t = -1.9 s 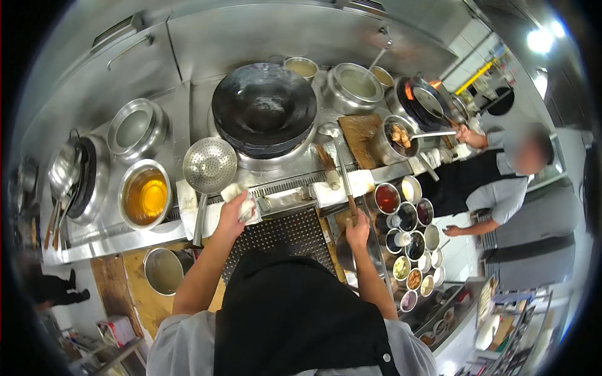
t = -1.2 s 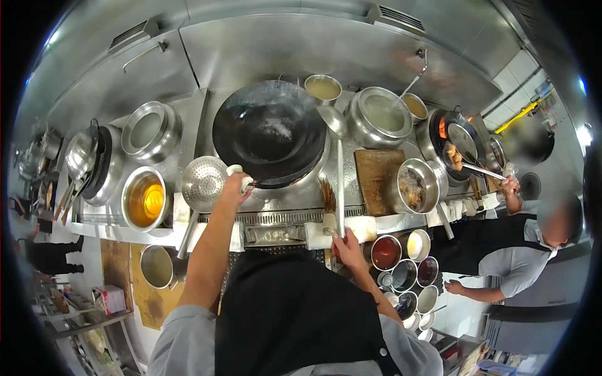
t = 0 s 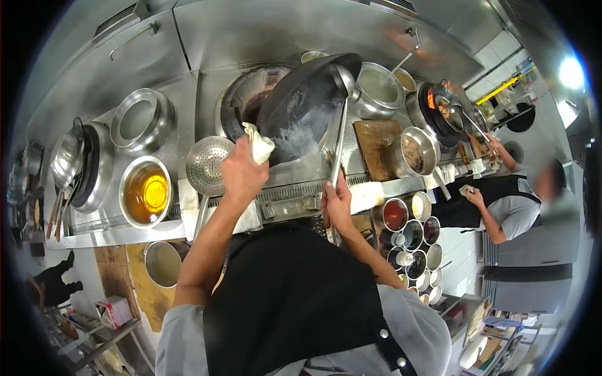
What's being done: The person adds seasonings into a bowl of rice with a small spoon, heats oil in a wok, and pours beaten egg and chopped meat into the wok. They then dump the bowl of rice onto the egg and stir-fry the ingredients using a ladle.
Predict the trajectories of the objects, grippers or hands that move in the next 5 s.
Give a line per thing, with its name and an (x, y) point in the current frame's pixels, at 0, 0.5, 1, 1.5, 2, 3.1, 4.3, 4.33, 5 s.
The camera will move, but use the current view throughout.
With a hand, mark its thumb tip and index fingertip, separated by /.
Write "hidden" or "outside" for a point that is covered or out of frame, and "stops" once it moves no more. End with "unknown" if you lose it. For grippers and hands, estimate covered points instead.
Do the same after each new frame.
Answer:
large black wok: (306, 108) (255, 117) (238, 123) (269, 109) (270, 105) (276, 110) stops
long-handled steel ladle: (340, 136) (345, 186) (353, 170) (356, 178) stops
white wadded cloth: (258, 146) (198, 155) (207, 184) (239, 152) (252, 152) (234, 212) (222, 220) (224, 218) (273, 169)
bamboo wok brush: (341, 178) (341, 178) (341, 178) (335, 189) (455, 2) (339, 5) (294, 77) (285, 93) (362, 53)
left hand: (259, 156)/(245, 138) (204, 158)/(202, 153) (213, 180)/(214, 183) (247, 153)/(243, 151) (258, 146)/(253, 148) (243, 216)/(238, 207) (232, 224)/(219, 216) (233, 224)/(221, 217) (273, 177)/(269, 163)
right hand: (327, 183)/(334, 165) (365, 231)/(371, 216) (353, 193)/(364, 181) (340, 204)/(345, 193) (462, 22)/(472, 8) (334, 18)/(345, 16) (298, 91)/(301, 88) (293, 103)/(295, 99) (361, 70)/(363, 67)

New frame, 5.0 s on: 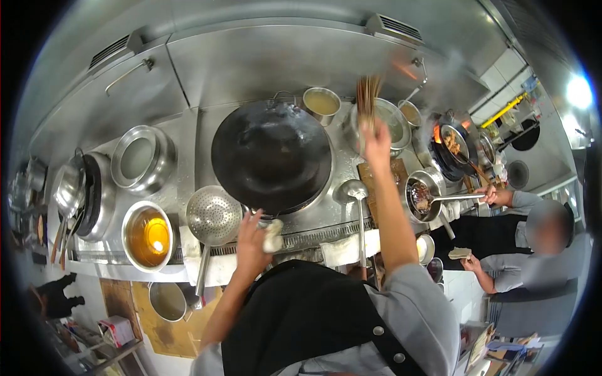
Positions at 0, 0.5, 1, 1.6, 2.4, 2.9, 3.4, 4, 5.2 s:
white wadded cloth: (272, 236) (291, 233) (289, 304) outside outside outside outside outside outside
bamboo wok brush: (367, 103) (335, 220) (345, 237) hidden hidden hidden hidden hidden hidden
left hand: (272, 244)/(267, 231) (283, 240)/(285, 228) (290, 317)/(287, 302) outside outside outside outside outside outside
right hand: (365, 125)/(367, 120) (336, 247)/(346, 232) (318, 316)/(322, 306) outside outside outside outside outside outside

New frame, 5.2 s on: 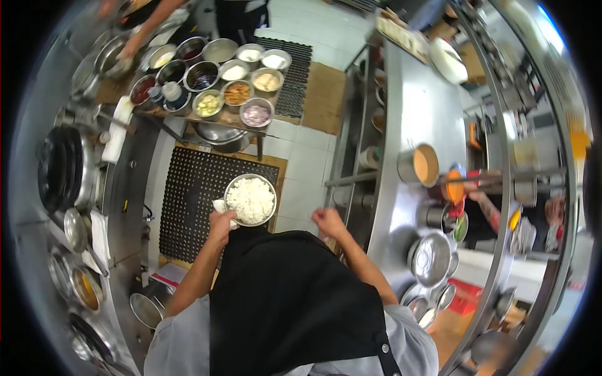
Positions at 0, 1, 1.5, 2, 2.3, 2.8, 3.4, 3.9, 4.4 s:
white wadded cloth: (222, 208) (197, 172) (222, 153) (224, 148) (226, 145) (226, 132) (221, 138) (221, 136) (230, 105)
steel bowl of white rice: (250, 199) (215, 127) (246, 103) (250, 98) (254, 97) (252, 87) (248, 92) (247, 91) (255, 69)
small metal spoon: hidden (273, 66) (278, 73) (276, 78) (284, 74) (288, 68) (277, 75) (285, 71) (285, 55)
left hand: (235, 215)/(235, 205) (211, 168)/(203, 160) (237, 147)/(227, 142) (241, 143)/(232, 138) (245, 141)/(237, 136) (243, 129)/(235, 124) (240, 135)/(231, 130) (238, 133)/(230, 127) (246, 103)/(238, 100)
right hand: (312, 216)/(314, 217) (277, 64)/(277, 65) (285, 68)/(284, 70) (283, 71)/(282, 75) (292, 66)/(289, 70) (298, 62)/(293, 65) (286, 69)/(286, 72) (296, 64)/(293, 67) (303, 46)/(297, 49)

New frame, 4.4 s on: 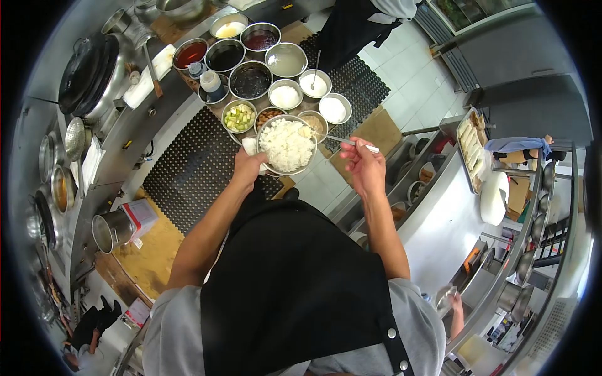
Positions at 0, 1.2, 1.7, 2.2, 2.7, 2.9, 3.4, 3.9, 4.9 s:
white wadded cloth: (250, 148) (221, 170) (210, 168) (233, 139) (238, 159) (237, 164) (255, 149) (244, 164) (251, 100)
steel bowl of white rice: (287, 145) (255, 162) (245, 156) (267, 134) (274, 156) (274, 160) (291, 146) (282, 161) (286, 114)
small metal spoon: (334, 138) (313, 108) (288, 101) (316, 109) (339, 110) (336, 110) (358, 117) (338, 109) (329, 127)
left hand: (266, 158)/(263, 144) (238, 178)/(234, 163) (227, 174)/(223, 158) (247, 147)/(246, 136) (254, 169)/(254, 156) (254, 173)/(252, 159) (271, 159)/(269, 147) (261, 175)/(259, 160) (261, 114)/(268, 104)
right hand: (360, 142)/(352, 139) (328, 110)/(323, 109) (299, 100)/(298, 101) (339, 113)/(334, 111) (352, 114)/(350, 115) (348, 112)/(345, 113) (379, 127)/(372, 124) (350, 110)/(348, 110) (349, 143)/(345, 137)

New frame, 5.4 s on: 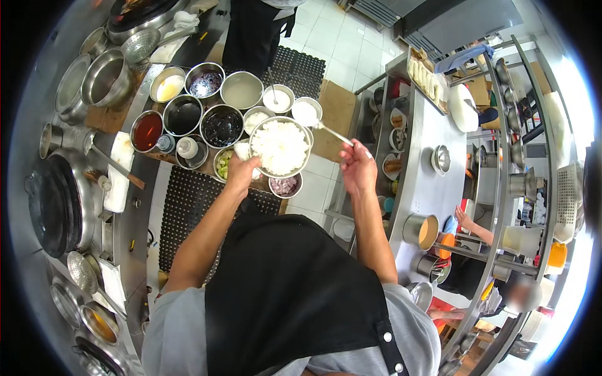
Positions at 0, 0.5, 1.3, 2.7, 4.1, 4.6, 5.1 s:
long-handled steel ladle: (109, 162) (109, 162) (109, 162) (109, 162) (46, 142) (62, 172) (62, 99)
white wadded cloth: (243, 151) (235, 209) (374, 308) (70, 260) (45, 266) (63, 296) (74, 292)
steel bowl of white rice: (279, 147) (268, 202) (376, 321) hidden hidden hidden hidden
left hand: (260, 160)/(258, 148) (250, 218)/(249, 202) (372, 317)/(374, 311) (61, 265)/(68, 252) (39, 262)/(47, 262) (62, 293)/(63, 289) (76, 293)/(75, 286)
right hand: (358, 144)/(352, 140) (322, 157)/(339, 155) (330, 344)/(325, 343) (192, 261)/(195, 251) (51, 181)/(51, 175) (76, 229)/(70, 214) (55, 147)/(59, 137)

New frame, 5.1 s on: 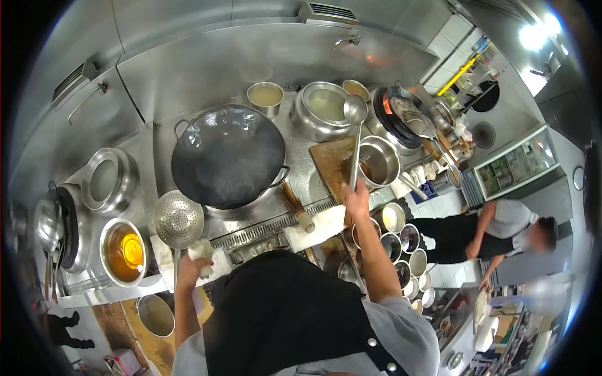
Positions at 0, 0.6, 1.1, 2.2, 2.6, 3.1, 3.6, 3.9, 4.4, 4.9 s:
long-handled steel ladle: (357, 149) (328, 98) (335, 120) (320, 214) (337, 234) (288, 278) (273, 332) (266, 297) (295, 253) (324, 165)
white wadded cloth: (200, 254) (217, 296) (229, 319) (194, 313) (240, 309) (315, 301) (251, 326) (242, 323) (206, 291) (171, 267)
left hand: (208, 261)/(206, 252) (255, 328)/(248, 330) (235, 318)/(232, 315) (200, 317)/(199, 312) (246, 307)/(247, 305) (328, 301)/(314, 289) (259, 320)/(255, 313) (249, 323)/(247, 316) (213, 296)/(211, 286) (177, 264)/(177, 258)
right hand: (344, 186)/(347, 181) (330, 97)/(332, 101) (334, 131)/(334, 135) (320, 253)/(332, 235) (340, 262)/(347, 244) (327, 323)/(329, 308) (314, 346)/(310, 337) (309, 319)/(313, 313) (302, 313)/(305, 308) (312, 206)/(316, 206)

